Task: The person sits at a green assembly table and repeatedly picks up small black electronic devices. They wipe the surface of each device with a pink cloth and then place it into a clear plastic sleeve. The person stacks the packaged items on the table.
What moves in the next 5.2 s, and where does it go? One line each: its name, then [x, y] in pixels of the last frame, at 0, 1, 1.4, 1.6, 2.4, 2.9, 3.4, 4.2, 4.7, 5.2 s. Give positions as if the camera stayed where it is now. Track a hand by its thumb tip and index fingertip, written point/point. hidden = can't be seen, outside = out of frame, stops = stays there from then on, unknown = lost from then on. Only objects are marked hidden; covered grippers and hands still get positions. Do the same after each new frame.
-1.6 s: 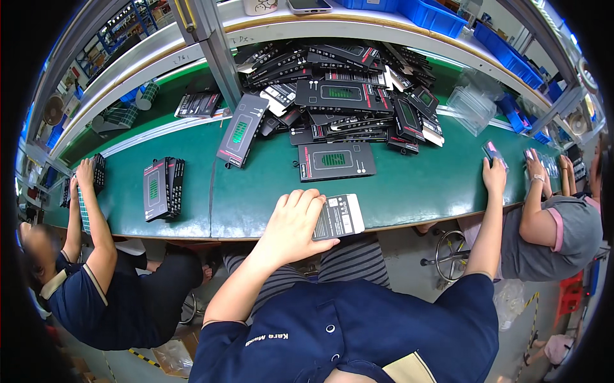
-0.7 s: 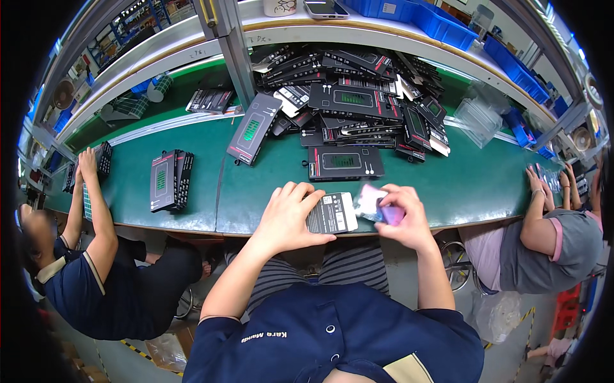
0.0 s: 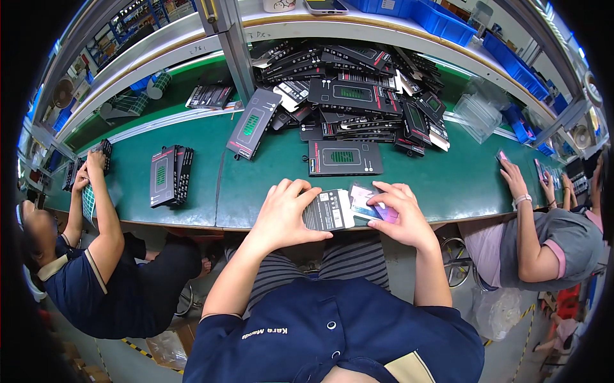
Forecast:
black battery retail box: [315, 212] [320, 196] [331, 194] [312, 209] [155, 180] stops
black battery retail box: [344, 158] [344, 158] [344, 158] [344, 158] [344, 158] [332, 192] [333, 191] [328, 196] [310, 199] [327, 207]
clear tray with pink packet: hidden [494, 167] [494, 167] [494, 167] hidden hidden [496, 171] [452, 183] [392, 196] [372, 204]
left hand: [325, 235]/[319, 191] [316, 181]/[302, 171] [319, 191]/[312, 186] [285, 183]/[281, 165] [292, 214]/[286, 181] [315, 233]/[313, 197] [315, 233]/[314, 195] [323, 234]/[319, 197] [301, 199]/[292, 178] [329, 229]/[328, 182]
right hand: [372, 227]/[372, 206] [341, 191]/[341, 183] [329, 204]/[354, 190] [315, 230]/[334, 236] [382, 197]/[386, 172] [461, 169]/[481, 168] [467, 158]/[486, 158] [433, 188]/[453, 174] [388, 213]/[390, 192] [354, 231]/[354, 198]

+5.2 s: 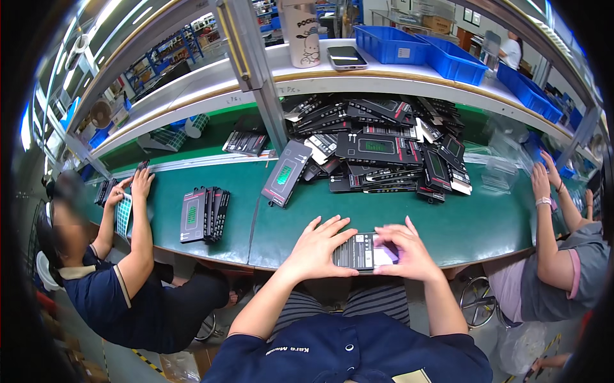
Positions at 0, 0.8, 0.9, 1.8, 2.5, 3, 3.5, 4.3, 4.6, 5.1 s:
black battery retail box: [351, 253] [366, 239] [374, 240] [384, 273] [375, 278] [373, 275] [371, 274] [365, 269] stops
left hand: [353, 273]/[354, 229] [346, 226]/[333, 217] [345, 225]/[335, 215] [328, 220]/[318, 213] [331, 221]/[318, 209] [330, 222]/[314, 207] [328, 223]/[310, 204] [319, 235]/[298, 211] [324, 235]/[302, 208] [325, 235]/[302, 205]
right hand: [376, 275]/[377, 244] [369, 230]/[362, 224] [369, 232]/[366, 227] [339, 252]/[355, 240] [341, 259]/[355, 255] stops

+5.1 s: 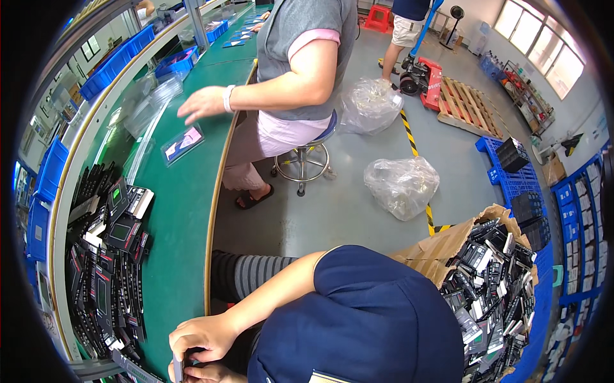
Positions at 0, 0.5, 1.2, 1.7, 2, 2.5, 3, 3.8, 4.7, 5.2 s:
black battery retail box: [183, 365] [184, 366] [186, 368] [184, 368] [196, 382] outside outside outside stops
black battery retail box: [133, 368] [133, 368] [133, 368] [133, 368] [133, 368] [133, 368] [133, 368] outside [171, 341] [165, 364]
clear tray with pink packet: [182, 145] [182, 145] [182, 145] [182, 145] [182, 145] [182, 145] [182, 145] [192, 209] hidden hidden
left hand: [181, 357]/[162, 367] [183, 358]/[163, 368] [185, 369]/[176, 379] [190, 378]/outside outside/[179, 382] outside outside outside [194, 334]/[155, 339] [158, 360]/[154, 369]
right hand: [193, 360]/[184, 357] [194, 360]/[182, 357] [197, 360]/[186, 359] [196, 363]/[183, 363] [210, 372]/[202, 376] [214, 364]/[202, 365] [152, 282]/[147, 283] [203, 213]/[185, 197] [170, 340]/[139, 325] [157, 345]/[152, 344]

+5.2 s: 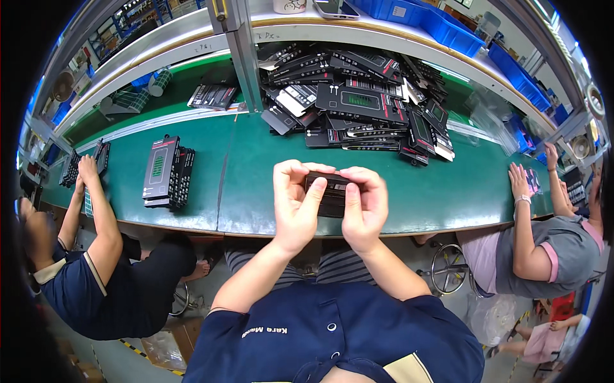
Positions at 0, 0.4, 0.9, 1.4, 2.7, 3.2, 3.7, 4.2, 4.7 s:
black battery retail box: [327, 194] [335, 188] [170, 162] [167, 165] [158, 168] stops
left hand: [322, 179]/[307, 171] [319, 183]/[310, 171] [169, 170]/[155, 155] [190, 180]/[158, 176] unknown
right hand: [347, 185]/[347, 178] [327, 197]/[351, 187] [305, 232]/[305, 219] [310, 227]/[308, 216] unknown

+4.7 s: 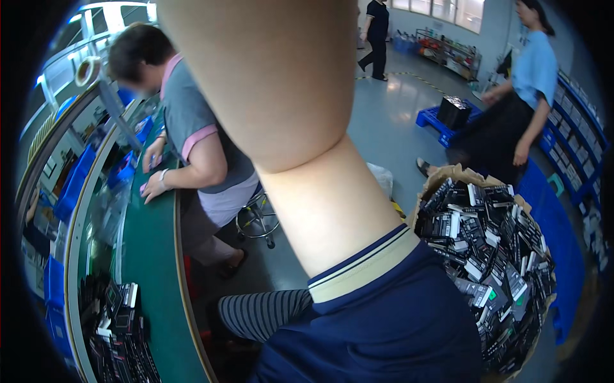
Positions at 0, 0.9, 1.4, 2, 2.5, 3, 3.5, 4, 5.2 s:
black battery retail box: [125, 319] [125, 319] [125, 319] [125, 319] [125, 319] [123, 317] [190, 353] outside outside
clear tray with pink packet: hidden [144, 212] [144, 212] [144, 212] [144, 212] [144, 212] [141, 217] [181, 331] hidden
left hand: [227, 286]/[202, 263] [235, 296]/[211, 273] outside unknown
right hand: [116, 264]/[114, 257] [73, 268]/[73, 261] [116, 284]/[115, 277] [79, 335]/[76, 325] [125, 311]/[122, 309] [139, 316]/[129, 314] [148, 233]/[139, 218] [190, 326]/[175, 319] outside

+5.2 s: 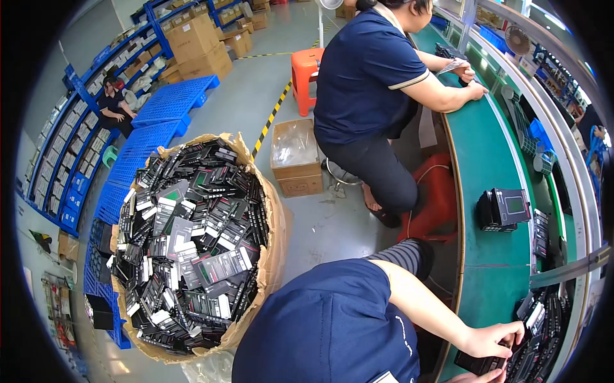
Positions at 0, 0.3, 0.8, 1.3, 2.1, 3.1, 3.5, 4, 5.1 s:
black battery retail box: [483, 359] [481, 361] [492, 340] [533, 241] [523, 206] [515, 203] [528, 210] stops
black battery retail box: [522, 368] [522, 368] [522, 368] [522, 368] [522, 368] [522, 368] [517, 372] [459, 360] [453, 362]
left hand: [507, 357]/[512, 345] [502, 361]/[501, 349] [499, 341]/[510, 331] [532, 234]/[538, 227] [522, 200]/[518, 197] [495, 218]/[522, 182] [514, 249]/[541, 216] [441, 361]/[482, 360] [436, 364]/[469, 364]
right hand: [502, 370]/[504, 368] [493, 367]/[494, 376] [473, 348]/[468, 363] [467, 332]/[473, 330] [466, 331]/[474, 329] [467, 341]/[471, 344] [497, 382]/[512, 379] unknown

